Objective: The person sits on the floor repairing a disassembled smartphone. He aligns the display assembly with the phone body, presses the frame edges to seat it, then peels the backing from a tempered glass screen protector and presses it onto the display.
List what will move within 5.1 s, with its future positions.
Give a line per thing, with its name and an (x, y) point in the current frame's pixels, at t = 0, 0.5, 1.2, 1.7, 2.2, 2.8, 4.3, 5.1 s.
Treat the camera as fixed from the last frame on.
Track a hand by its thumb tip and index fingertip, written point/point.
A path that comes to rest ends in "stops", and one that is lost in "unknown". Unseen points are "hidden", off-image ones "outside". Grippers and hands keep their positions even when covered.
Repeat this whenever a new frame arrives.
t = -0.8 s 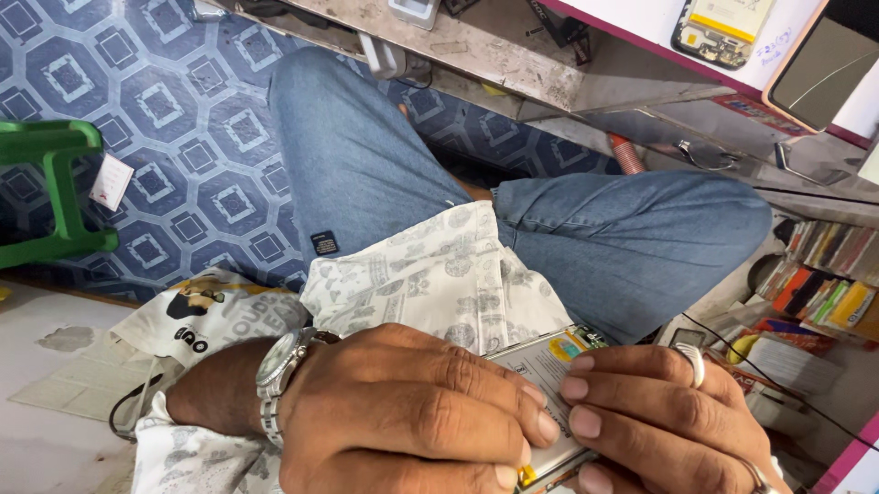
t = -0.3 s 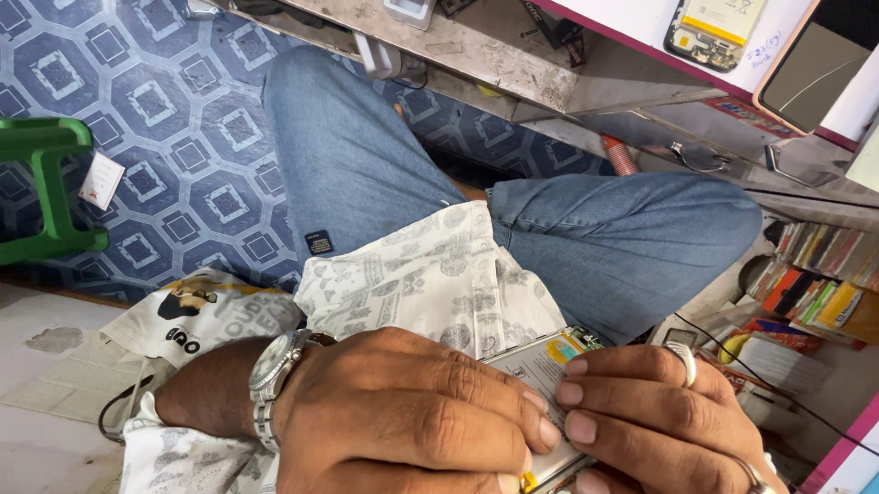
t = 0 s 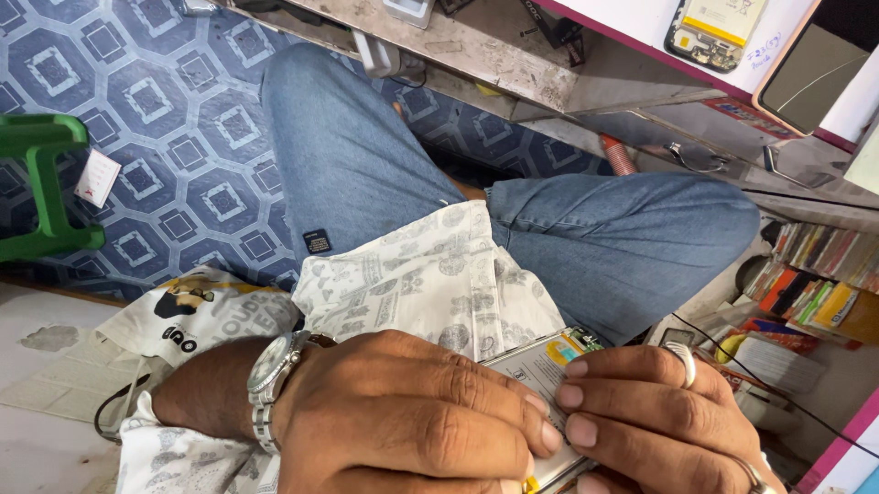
disassembled smartphone with exposed silver battery: (534, 420) (538, 424) (538, 416) (504, 363) (509, 383) (512, 388) (522, 409) (527, 407)
left hand: outside/(505, 469) outside/(502, 461) (482, 492)/(496, 469) (486, 411)/(478, 392) (485, 433)/(481, 420) (483, 434)/(482, 426) (507, 470)/(499, 458) (521, 481)/(506, 455)
right hand: (555, 466)/(589, 415) (568, 465)/(598, 420) (562, 455)/(597, 409) (556, 413)/(570, 397) (554, 423)/(566, 413) (552, 431)/(566, 423) (567, 454)/(582, 444) (572, 449)/(588, 446)

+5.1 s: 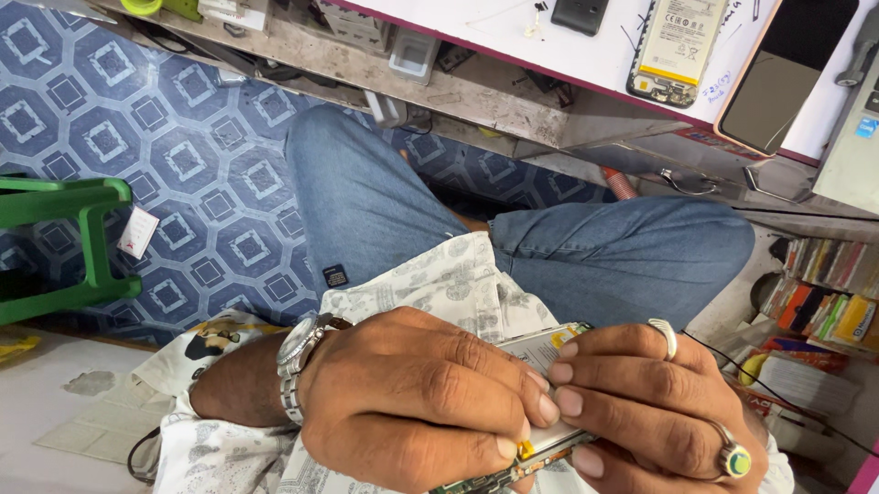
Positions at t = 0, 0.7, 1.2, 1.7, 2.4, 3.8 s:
disassembled smartphone with exposed silver battery: (522, 413) (527, 413) (530, 414) (538, 414) (543, 410) (514, 287)
left hand: (516, 478)/(498, 449) (517, 476)/(499, 450) (516, 469)/(502, 447) (512, 469)/(511, 447) (509, 453)/(514, 443) (513, 304)/(496, 275)
right hand: (570, 456)/(583, 450) (574, 459)/(589, 447) (578, 476)/(593, 451) (590, 471)/(594, 455) (598, 462)/(611, 453) (541, 297)/(554, 293)

